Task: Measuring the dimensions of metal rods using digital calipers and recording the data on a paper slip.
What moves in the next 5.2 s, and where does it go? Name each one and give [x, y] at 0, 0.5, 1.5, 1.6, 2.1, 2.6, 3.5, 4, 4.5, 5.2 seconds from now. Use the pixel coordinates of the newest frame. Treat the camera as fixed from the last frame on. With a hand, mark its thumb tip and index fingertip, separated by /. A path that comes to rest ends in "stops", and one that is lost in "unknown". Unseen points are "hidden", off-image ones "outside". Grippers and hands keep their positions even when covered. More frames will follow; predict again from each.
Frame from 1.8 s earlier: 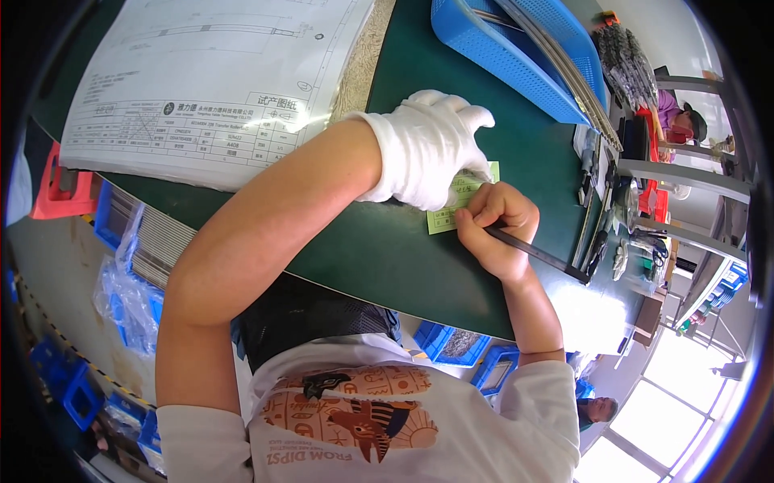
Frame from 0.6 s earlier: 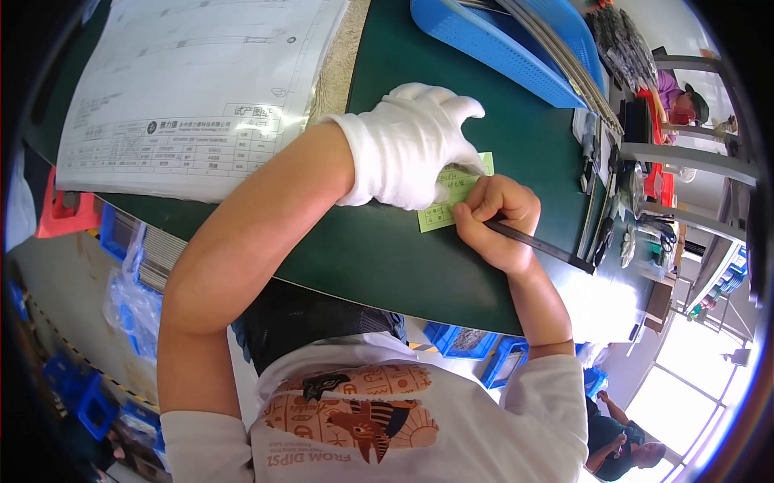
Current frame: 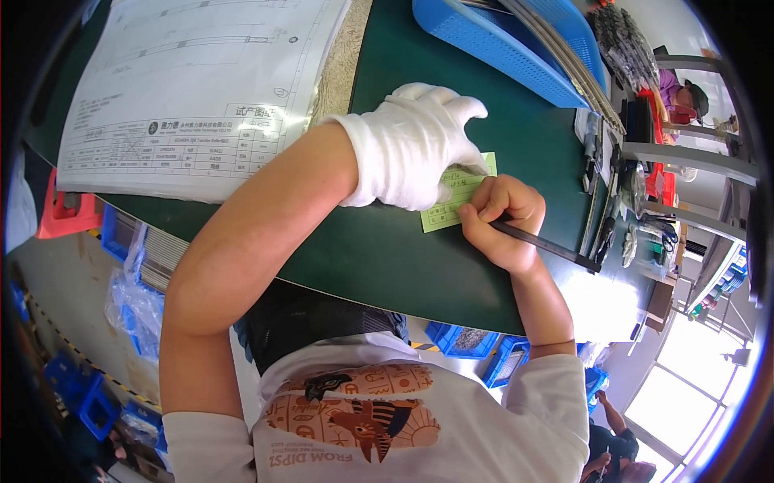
right hand: [460, 209]/[491, 220] [466, 209]/[496, 222] [472, 205]/[502, 217] [473, 205]/[503, 214] [467, 206]/[501, 212] [466, 206]/[500, 217] [469, 207]/[504, 217] [471, 210]/[502, 221] [473, 208]/[503, 220] [476, 206]/[506, 217]

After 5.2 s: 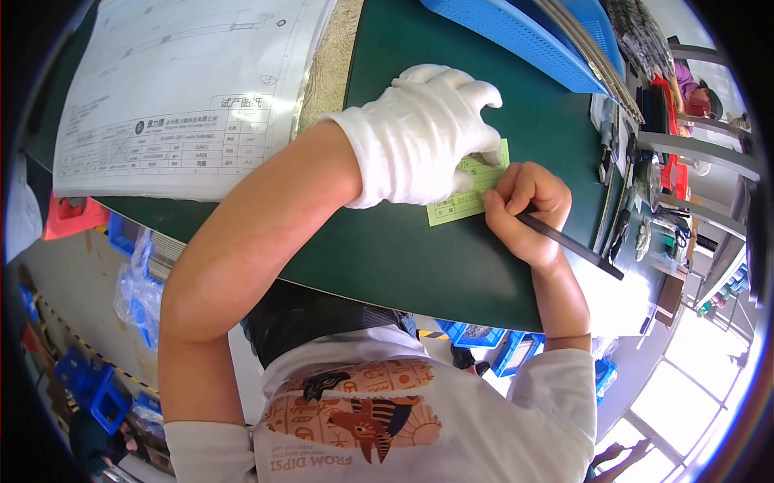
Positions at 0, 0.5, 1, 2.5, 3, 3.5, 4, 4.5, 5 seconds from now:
black pen: [556, 235] [555, 239] [554, 234] [568, 201] [547, 210] [509, 246] [472, 253] [489, 229] [491, 237]
green paper slip: [472, 184] [472, 183] hidden [468, 173] [461, 189] [461, 187] [420, 161] [428, 152] [433, 150]
right hand: [488, 196]/[520, 209] [488, 198]/[520, 212] [485, 199]/[519, 212] [497, 170]/[526, 182] [543, 164]/[487, 168] [485, 203]/[502, 177] [464, 200]/[461, 174] [478, 193]/[471, 167] [483, 201]/[475, 166]

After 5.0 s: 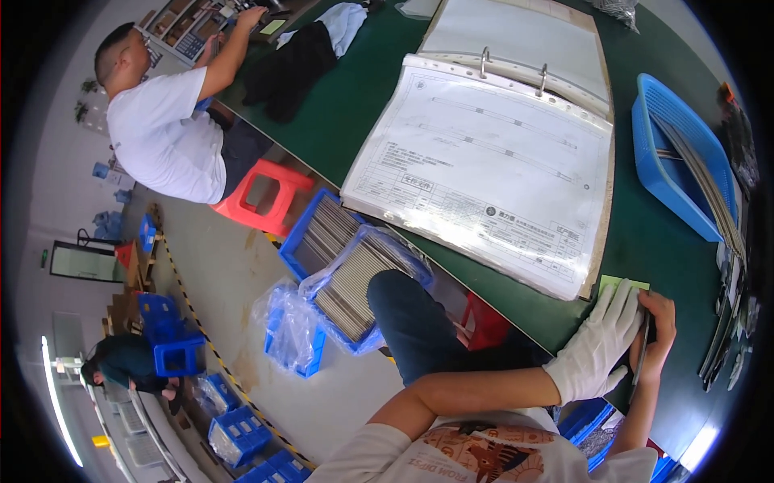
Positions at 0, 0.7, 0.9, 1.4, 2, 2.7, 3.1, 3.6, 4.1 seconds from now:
black pen: [642, 350] [644, 346] [643, 345] [642, 342] [680, 340] [662, 284] [665, 291] [676, 293] [679, 304]
green paper slip: [623, 285] [623, 285] [621, 285] [620, 284] [614, 293] [620, 300] [624, 301] [621, 287] [621, 290]
left hand: [623, 369]/[635, 307] [623, 369]/[636, 307] [623, 369]/[635, 307] [624, 366]/[634, 306] [621, 364]/[633, 310] [601, 373]/[614, 326] [611, 366]/[618, 320] [635, 358]/[641, 305] [629, 365]/[646, 310]
right hand: [642, 325]/[644, 299] [641, 326]/[644, 298] [640, 325]/[644, 298] [641, 324]/[643, 297] [672, 300]/[656, 304] [630, 259]/[630, 261] [630, 272]/[643, 270] [652, 262]/[661, 267] [650, 280]/[666, 289]

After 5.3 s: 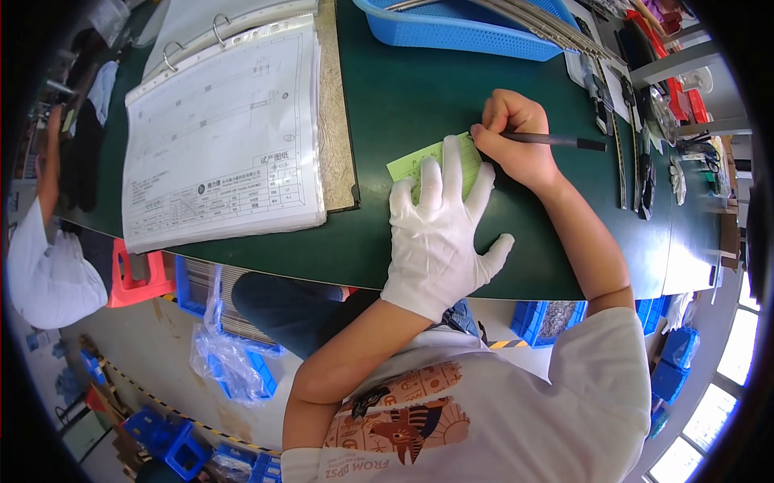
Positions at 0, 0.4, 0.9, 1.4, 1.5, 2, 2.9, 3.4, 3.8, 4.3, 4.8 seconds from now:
black pen: [535, 138] [535, 137] [474, 125] [474, 167] [475, 171] [485, 167] [487, 166] [490, 167] [497, 165] [503, 157] [505, 158]
green paper slip: [433, 167] [434, 165] [413, 167] [414, 165] [414, 165] [416, 163] [412, 168] [416, 167] [420, 166] [431, 166] [431, 165]
left hand: [504, 238]/[484, 167] [503, 237]/[484, 168] [500, 245]/[475, 179] [483, 254]/[442, 187] [483, 253]/[442, 190] [484, 266]/[449, 190] [479, 267]/[443, 196] unknown
right hand: [475, 130]/[503, 133] [475, 130]/[504, 131] [410, 120]/[413, 131] [411, 160]/[433, 155] [413, 162]/[435, 158] [425, 160]/[449, 157] [424, 165]/[450, 163] [426, 164]/[453, 163] [437, 156]/[467, 160] [447, 151]/[468, 148] [450, 152]/[469, 148]

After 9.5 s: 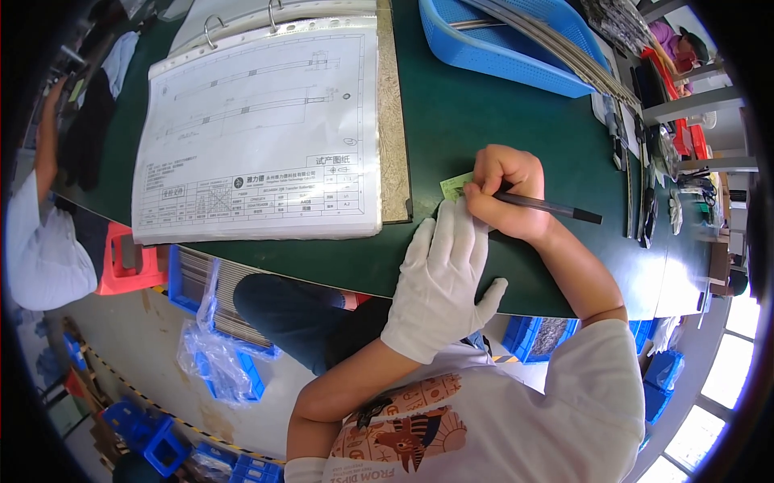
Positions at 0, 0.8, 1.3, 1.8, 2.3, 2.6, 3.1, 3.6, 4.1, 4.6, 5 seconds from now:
black pen: [532, 203] [536, 201] [533, 203] [536, 203] [532, 192] [551, 209] [568, 219] [580, 200] [559, 203] [546, 208] [516, 211]
green paper slip: [456, 190] [459, 192] [458, 191] [455, 188] [453, 186] [481, 198] [510, 183] [505, 174] [471, 179] [453, 171] [427, 176]
right hand: [470, 189]/[496, 193] [474, 188]/[501, 191] [471, 191]/[499, 193] [473, 191]/[500, 194] [472, 181]/[499, 184] [516, 169]/[521, 168] [541, 184]/[544, 164] [545, 174]/[547, 154] [513, 180]/[520, 159] [494, 181]/[502, 163] [464, 183]/[470, 168]

